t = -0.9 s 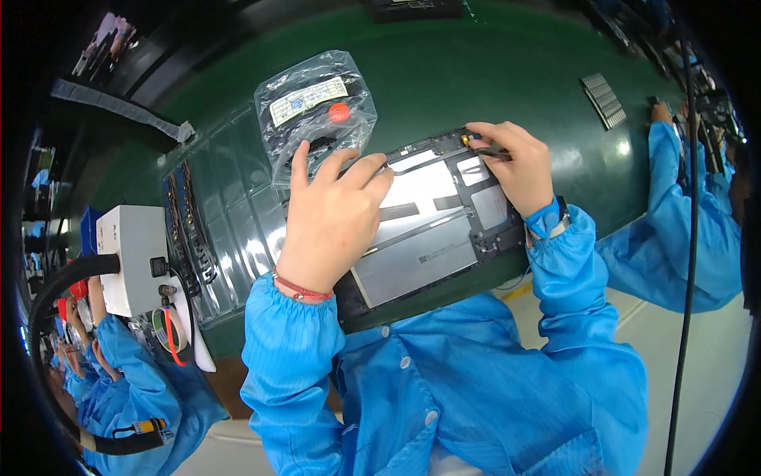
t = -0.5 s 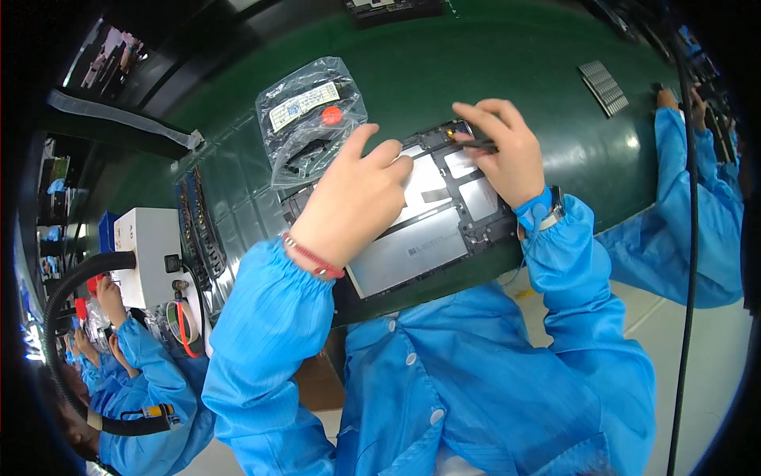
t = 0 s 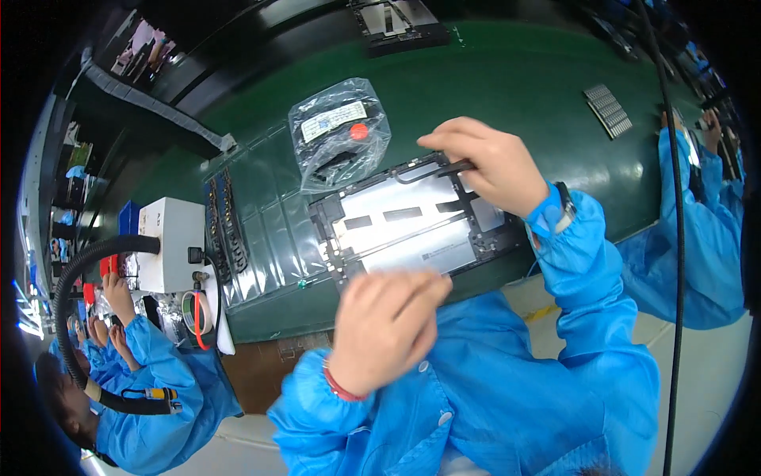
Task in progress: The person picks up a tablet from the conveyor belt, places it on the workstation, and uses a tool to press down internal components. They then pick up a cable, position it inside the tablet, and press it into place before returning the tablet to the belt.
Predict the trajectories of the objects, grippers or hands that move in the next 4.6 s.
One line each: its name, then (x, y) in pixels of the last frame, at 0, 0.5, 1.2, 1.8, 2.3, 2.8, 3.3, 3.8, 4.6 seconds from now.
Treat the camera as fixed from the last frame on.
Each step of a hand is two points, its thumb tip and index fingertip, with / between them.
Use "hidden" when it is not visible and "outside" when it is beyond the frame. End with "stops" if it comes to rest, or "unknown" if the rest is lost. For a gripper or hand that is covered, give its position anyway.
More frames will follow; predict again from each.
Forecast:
tablet with exposed internals: (414, 226) (398, 249) (554, 224) (454, 286) (330, 298) (383, 241) (448, 216) (470, 51) (449, 8)
black foam pad: (422, 238) (422, 238) (422, 238) (422, 238) (422, 238) (422, 238) (456, 223) (477, 64) (456, 22)
black tweezers: (442, 171) (417, 208) hidden hidden (443, 195) (395, 189) (449, 130) (488, 90) (462, 55)
left hand: (415, 305)/(435, 275) (408, 315)/(429, 295) (473, 303)/(466, 262) (451, 316)/(480, 281) (467, 278)/(460, 236) (439, 301)/(445, 278) (430, 321)/(398, 285) (444, 174)/(449, 160) (423, 179)/(433, 158)
right hand: (463, 161)/(432, 138) (426, 198)/(402, 184) (474, 158)/(450, 104) (426, 86)/(396, 43) (426, 115)/(375, 72) (418, 183)/(390, 160) (489, 262)/(472, 236) (501, 97)/(488, 71) (466, 58)/(457, 39)

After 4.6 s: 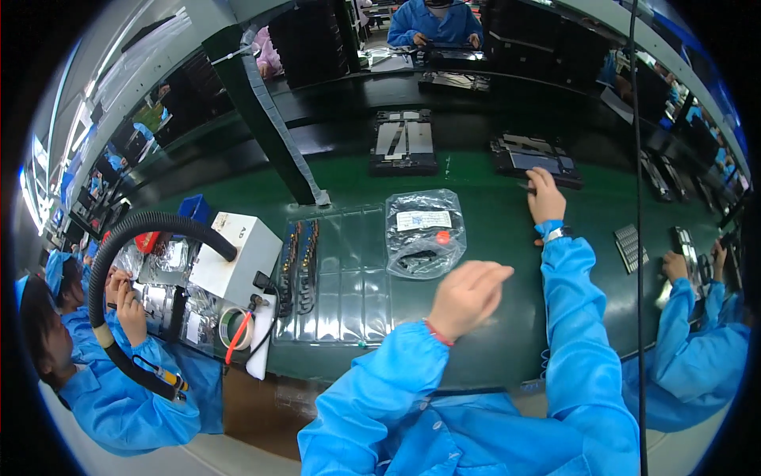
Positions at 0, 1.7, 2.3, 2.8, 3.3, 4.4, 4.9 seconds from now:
black tweezers: (528, 188) (499, 227) (490, 229) (498, 231) (496, 228) (457, 288) (458, 289)
right hand: (530, 191)/(528, 174) (505, 221)/(501, 208) (495, 222)/(490, 210) (505, 225)/(502, 213) (504, 220)/(500, 209) (468, 301)/(456, 281) (467, 304)/(457, 288)

